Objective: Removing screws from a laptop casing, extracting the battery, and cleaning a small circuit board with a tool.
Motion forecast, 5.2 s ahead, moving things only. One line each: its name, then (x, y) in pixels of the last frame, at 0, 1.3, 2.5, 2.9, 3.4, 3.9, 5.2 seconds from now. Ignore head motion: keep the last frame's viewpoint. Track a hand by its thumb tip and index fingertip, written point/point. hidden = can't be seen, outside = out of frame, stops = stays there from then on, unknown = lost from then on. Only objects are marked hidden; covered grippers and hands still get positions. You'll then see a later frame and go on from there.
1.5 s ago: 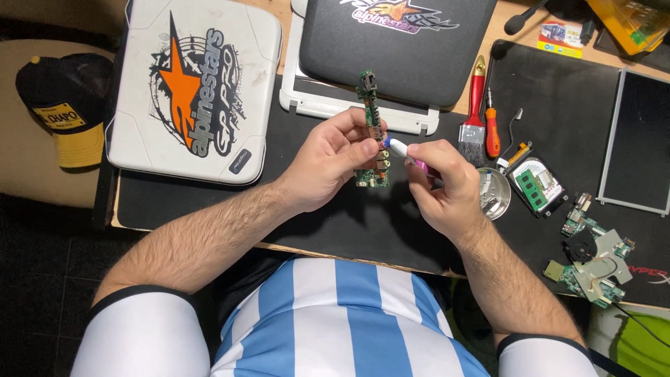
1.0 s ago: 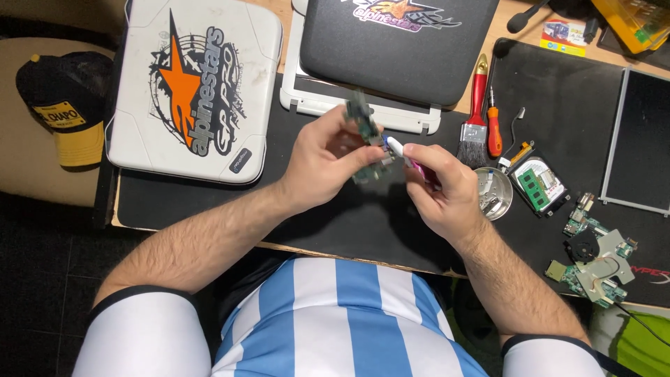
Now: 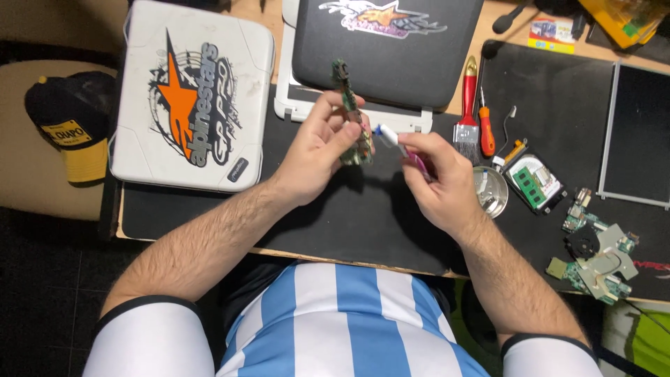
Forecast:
narrow green circuit board: (353, 115) (365, 125) (363, 125) (360, 141) (349, 136) (350, 109) (358, 118)
white and pink toothbrush: (411, 156) (411, 160) (410, 163) (395, 166) (396, 157) (405, 154) (403, 160)
left hand: (356, 123)/(359, 101) (363, 138)/(376, 108) (366, 143)/(373, 114) (366, 145)/(369, 129) (356, 124)/(358, 129) (359, 129)/(354, 90) (362, 140)/(372, 105)
right hand: (408, 158)/(402, 138) (402, 159)/(396, 144) (402, 161)/(393, 148) (392, 168)/(386, 144) (399, 163)/(393, 140) (403, 159)/(401, 135) (398, 165)/(393, 139)

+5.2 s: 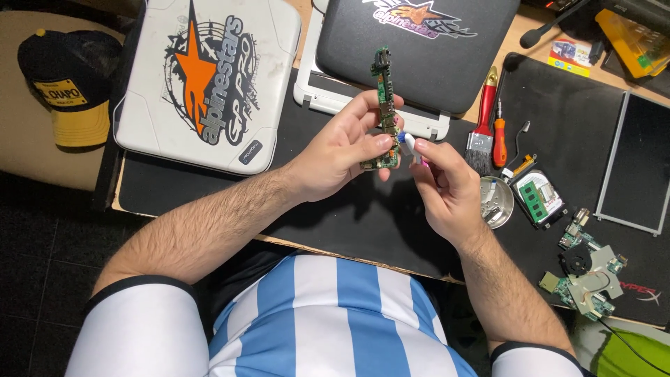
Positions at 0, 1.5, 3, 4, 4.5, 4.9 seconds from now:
narrow green circuit board: (386, 113) (380, 111) (377, 145) (358, 133) (362, 134) (364, 134)
white and pink toothbrush: (423, 160) (408, 161) (441, 155) (450, 153) (442, 154) (443, 154)
left hand: (390, 136)/(401, 102) (397, 138)/(387, 112) (409, 169)/(419, 145) (392, 134)/(408, 122) stops
right hand: (416, 165)/(417, 139) (409, 172)/(407, 141) (420, 161)/(451, 116) (443, 148)/(430, 147) (434, 151)/(423, 153) (434, 149)/(423, 153)

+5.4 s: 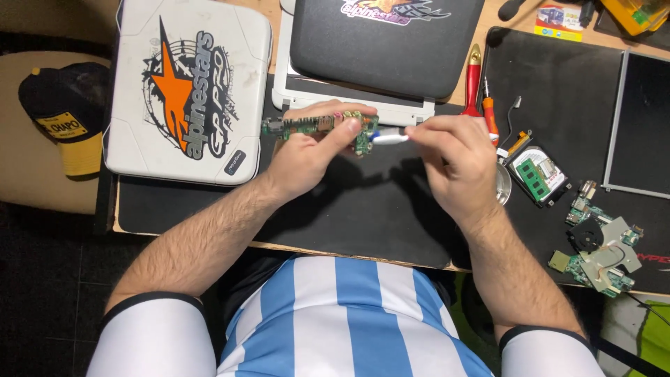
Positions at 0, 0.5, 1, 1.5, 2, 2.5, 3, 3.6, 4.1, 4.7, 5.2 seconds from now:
narrow green circuit board: (326, 125) (322, 117) (322, 119) (325, 138) (333, 145) (333, 144) (325, 117) (326, 123) (331, 124) (320, 118) (327, 135)
white and pink toothbrush: (427, 136) (432, 131) (400, 153) (394, 153) (394, 154) (395, 155) (430, 139) (424, 137) (420, 137) (400, 155) (392, 156)
left hand: (357, 119)/(373, 109) (355, 113)/(372, 102) (361, 122)/(361, 78) (361, 125)/(359, 91) (375, 135)/(376, 105) (371, 133)/(374, 104) (362, 120)/(371, 94) (356, 117)/(375, 108) (359, 117)/(382, 109) (359, 120)/(359, 78) (358, 122)/(364, 97)
right hand: (422, 131)/(408, 134) (426, 129)/(411, 130) (393, 148)/(394, 139) (392, 150)/(392, 145) (390, 150)/(391, 147) (392, 149)/(391, 147) (416, 133)/(413, 127) (411, 133)/(410, 131) (407, 134)/(407, 133) (392, 152)/(395, 146) (386, 152)/(389, 154)

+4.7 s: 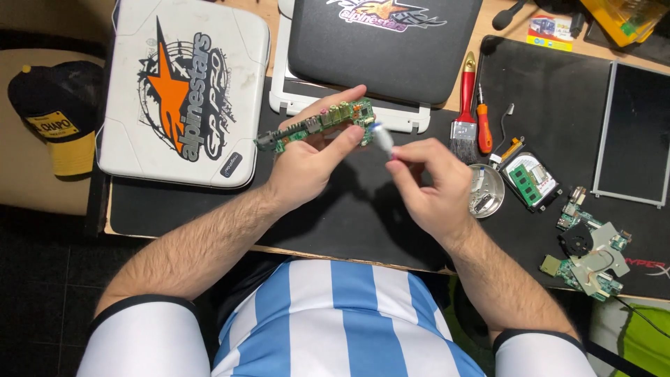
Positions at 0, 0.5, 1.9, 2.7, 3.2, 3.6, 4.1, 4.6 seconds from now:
narrow green circuit board: (319, 124) (325, 141) (318, 127) (311, 123) (331, 143) (327, 140) (322, 120) (325, 124)
white and pink toothbrush: (398, 160) (389, 161) (389, 158) (383, 166) (389, 156) (389, 157) (414, 148) (415, 149)
left hand: (358, 126)/(358, 84) (357, 128)/(363, 103) (347, 114)/(353, 86) (341, 111)/(342, 86) (365, 133)/(371, 108) (362, 131)/(367, 107) (359, 121)/(367, 96) (361, 134)/(375, 114)
right hand: (390, 157)/(392, 152) (383, 158)/(387, 159) (386, 157)/(387, 159) (378, 163)/(379, 165) (386, 152)/(388, 156) (386, 154)/(387, 160) (400, 144)/(403, 142) (400, 144)/(402, 139)

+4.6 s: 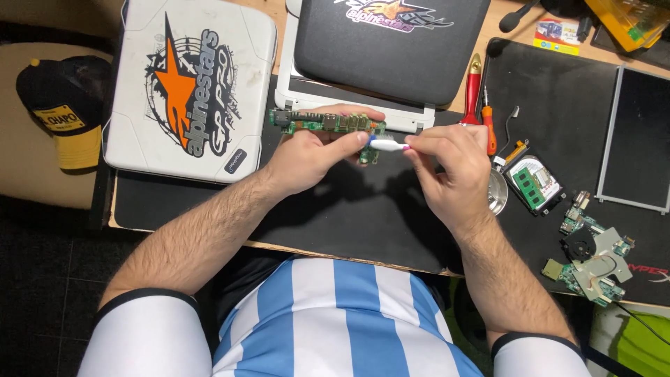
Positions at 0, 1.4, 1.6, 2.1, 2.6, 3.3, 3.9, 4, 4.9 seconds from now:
narrow green circuit board: (330, 123) (338, 115) (333, 108) (355, 131) (375, 95) (381, 61) (388, 67) (384, 65) (390, 79)
white and pink toothbrush: (419, 149) (422, 160) (426, 149) (412, 155) (414, 155) (390, 143) stops
left hand: (365, 133)/(379, 113) (366, 132)/(366, 113) (361, 129)/(348, 96) (372, 150)/(381, 111) (378, 145)/(378, 122) (349, 107)/(350, 89) (353, 110)/(354, 97) (352, 110)/(351, 98) (357, 120)/(357, 113)
right hand: (404, 144)/(406, 139) (419, 154)/(405, 125) (420, 145)/(425, 123) (393, 159)/(403, 145) (398, 157)/(403, 148) (395, 155)/(397, 135) (392, 159)/(393, 144) stops

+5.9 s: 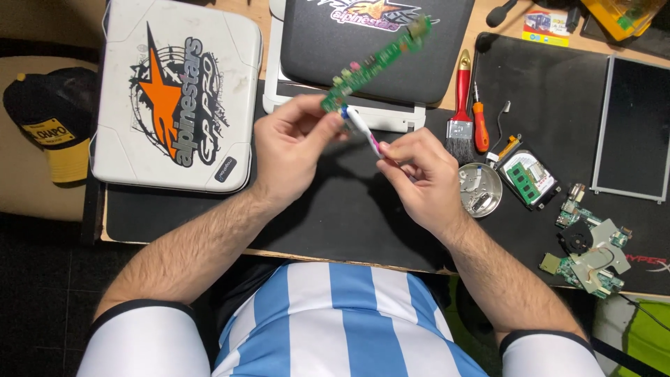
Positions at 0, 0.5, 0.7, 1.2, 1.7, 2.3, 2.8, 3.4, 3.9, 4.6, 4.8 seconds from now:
narrow green circuit board: (370, 70) (380, 76) (400, 102) (341, 49) (393, 105) stops
white and pink toothbrush: (376, 146) (377, 145) (374, 145) (369, 152) (394, 172) stops
red-handled paintbrush: (462, 107) (462, 107) (462, 107) (462, 107) (462, 96) (528, 122) (458, 134) (453, 134) (469, 131) (443, 134) (463, 132)
left hand: (339, 115)/(340, 105) (347, 120)/(347, 110) (365, 140)/(363, 129) (323, 98)/(320, 87) (369, 148)/(371, 132) (366, 142)/(368, 130) (365, 144)/(370, 128) (364, 142)/(366, 124) (363, 139)/(364, 122) (364, 146)/(366, 126) (361, 145)/(361, 127)
right hand: (380, 159)/(380, 148) (381, 157)/(382, 147) (380, 157)/(380, 148) (378, 165)/(377, 155) (446, 112)/(466, 96) (546, 107)/(536, 110) (482, 127)/(463, 125) (473, 127)/(454, 127) (510, 124)/(481, 121) (477, 131)/(452, 125) (503, 131)/(476, 121)

